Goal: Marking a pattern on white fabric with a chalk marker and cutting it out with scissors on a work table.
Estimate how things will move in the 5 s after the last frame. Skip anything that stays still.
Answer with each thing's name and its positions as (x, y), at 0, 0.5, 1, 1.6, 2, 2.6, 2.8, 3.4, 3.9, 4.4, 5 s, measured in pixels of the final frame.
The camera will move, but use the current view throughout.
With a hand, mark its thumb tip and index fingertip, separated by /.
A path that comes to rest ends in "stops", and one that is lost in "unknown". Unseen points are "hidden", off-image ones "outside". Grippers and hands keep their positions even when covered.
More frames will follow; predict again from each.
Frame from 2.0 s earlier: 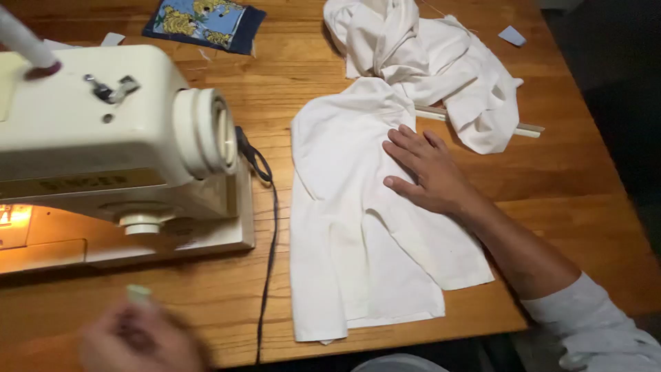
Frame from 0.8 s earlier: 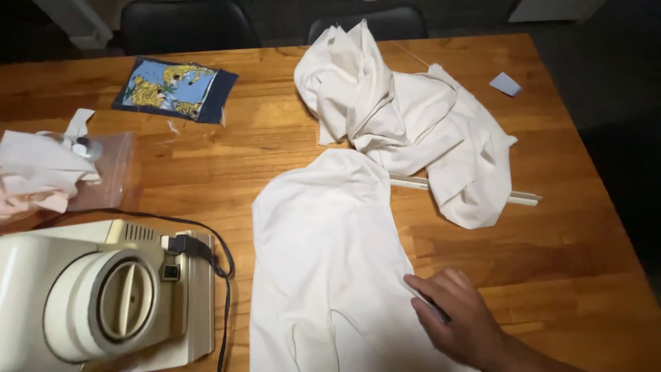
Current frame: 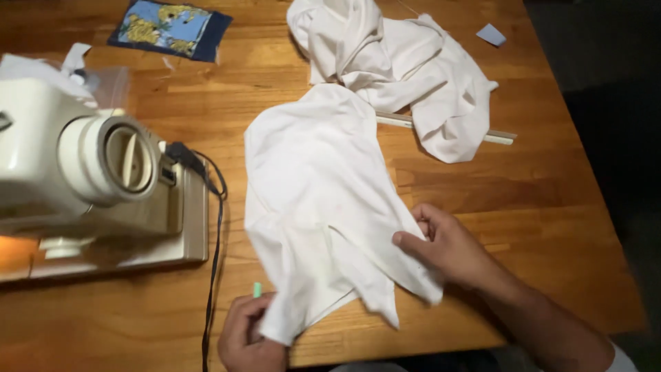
flat white fabric piece with a V-shaped notch: (325, 212) (321, 218) (321, 230) (323, 233) (319, 214) (327, 213) (345, 196) (334, 208) (330, 208) (337, 229) (345, 213)
green chalk stick: (257, 291) (189, 317) (185, 357) (172, 369) (148, 353) (314, 122) (327, 104) (338, 79) (333, 49) (339, 69) (372, 55)
left hand: (279, 300)/(275, 299) (221, 323)/(211, 337) (192, 370)/outside (193, 370)/(199, 369) (208, 360)/(197, 325) (346, 160)/(328, 120) (364, 142)/(336, 100) (347, 115)/(352, 81) (349, 97)/(351, 58) (359, 102)/(353, 75) (354, 82)/(385, 55)
right hand: (398, 236)/(410, 232) (380, 301)/(409, 236) (391, 285)/(397, 219) (315, 129)/(311, 124) (371, 93)/(370, 77) (377, 233)/(400, 209) (421, 215)/(449, 191) (429, 285)/(443, 291) (435, 287)/(446, 279) (459, 303)/(468, 309) (451, 293)/(466, 280)

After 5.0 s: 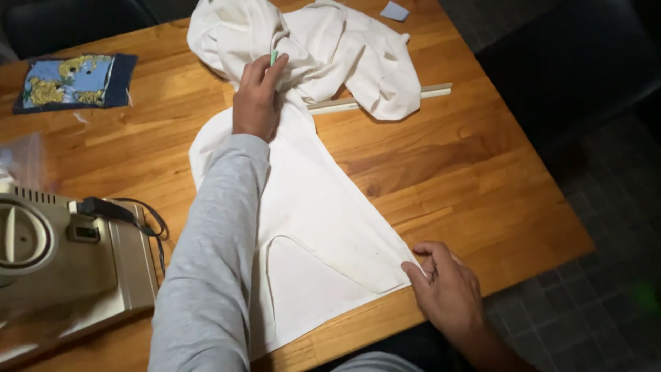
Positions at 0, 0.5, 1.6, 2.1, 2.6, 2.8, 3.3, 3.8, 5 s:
flat white fabric piece with a V-shaped notch: (291, 217) (287, 225) (281, 236) (279, 235) (281, 228) stops
green chalk stick: (273, 59) (264, 90) outside outside (231, 314) (263, 265) (273, 254) (283, 246) (292, 241)
left hand: (266, 89)/(283, 56) (270, 144)/(278, 86) outside/(199, 368) outside (261, 340)/(248, 310) (283, 308)/(280, 260) (293, 295)/(295, 246) (290, 292)/(304, 241) (263, 311)/(293, 222)
right hand: (406, 266)/(418, 250) (365, 282)/(362, 243) (273, 346)/(272, 336) (289, 336)/(286, 328) (315, 241)/(306, 233) (320, 277)/(300, 247) (328, 311)/(299, 252) (369, 344)/(337, 277) (308, 238)/(307, 235)

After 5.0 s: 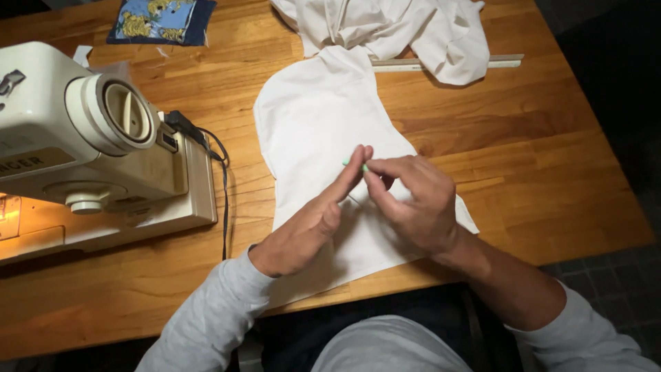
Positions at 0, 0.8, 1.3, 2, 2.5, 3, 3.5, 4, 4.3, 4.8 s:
green chalk stick: (357, 166) (344, 279) (343, 284) (338, 188) (337, 192) (347, 192) (427, 247) (427, 245) (429, 248) (431, 250)
left hand: (335, 209)/(360, 151) (335, 280)/(336, 223) (335, 286)/(329, 217) (333, 235)/(329, 162) stops
right hand: (369, 172)/(368, 168) (354, 280)/(355, 281) (354, 283)/(357, 287) (346, 192)/(347, 187) (345, 195)/(349, 194) (354, 189)/(351, 189) (425, 239)/(419, 243) (431, 242)/(429, 246) stops

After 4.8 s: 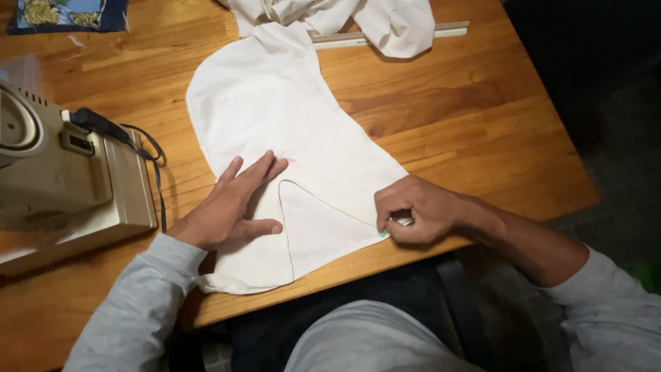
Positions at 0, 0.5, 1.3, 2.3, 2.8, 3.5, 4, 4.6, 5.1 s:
green chalk stick: (384, 234) (365, 220) (313, 198) (281, 181) (330, 205) (307, 191) (284, 189) (288, 197) (290, 278)
left hand: (285, 232)/(272, 155) (283, 222)/(269, 145) (285, 222)/(275, 143) (280, 225)/(269, 146) (283, 224)/(274, 144) (286, 230)/(274, 145) (284, 252)/(277, 162) stops
right hand: (382, 224)/(379, 229) (366, 212)/(364, 214) (314, 194)/(313, 194) (284, 177)/(282, 178) (334, 201)/(332, 203) (317, 194)/(310, 188) (290, 195)/(286, 190) (294, 206)/(295, 203) (292, 275)/(304, 282)

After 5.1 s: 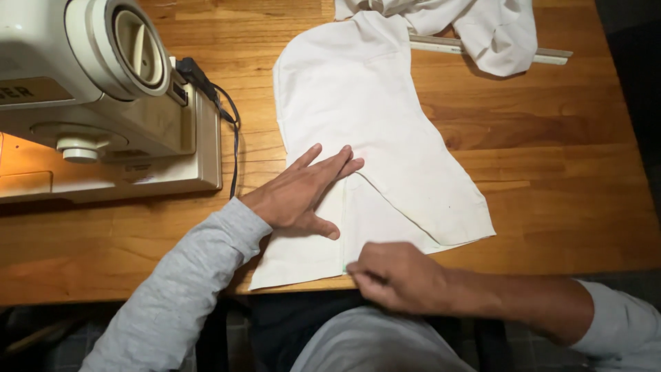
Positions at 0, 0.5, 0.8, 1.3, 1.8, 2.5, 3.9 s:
green chalk stick: (348, 270) (351, 253) (362, 192) (351, 234) (357, 213) (366, 180) (460, 252)
right hand: (351, 268)/(360, 277) (352, 261)/(359, 261) (365, 194)/(361, 186) (353, 244)/(356, 240) (354, 212)/(358, 211) (371, 182)/(370, 182) (464, 242)/(459, 242)

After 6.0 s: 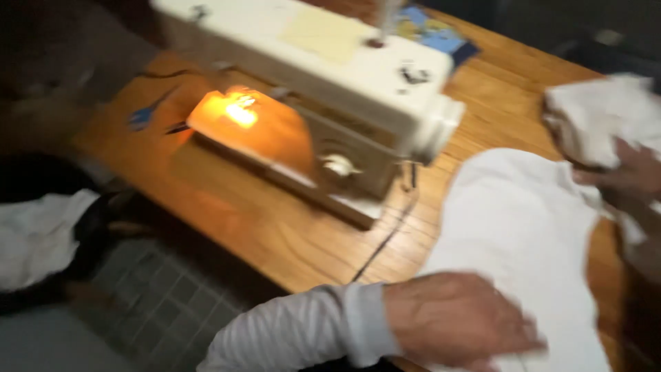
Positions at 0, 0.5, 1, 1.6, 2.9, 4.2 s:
flat white fabric piece with a V-shaped notch: (516, 284) (516, 284) (516, 284) (516, 284) (488, 252) (513, 262)
blue-handled scissors: (148, 112) (162, 105) hidden hidden outside outside
crumpled white cloth: (615, 129) (626, 152) stops
left hand: (505, 362)/(543, 347) (158, 119)/(141, 111) (190, 192)/(195, 174) outside (514, 267)/(538, 227) (472, 368)/(455, 369)

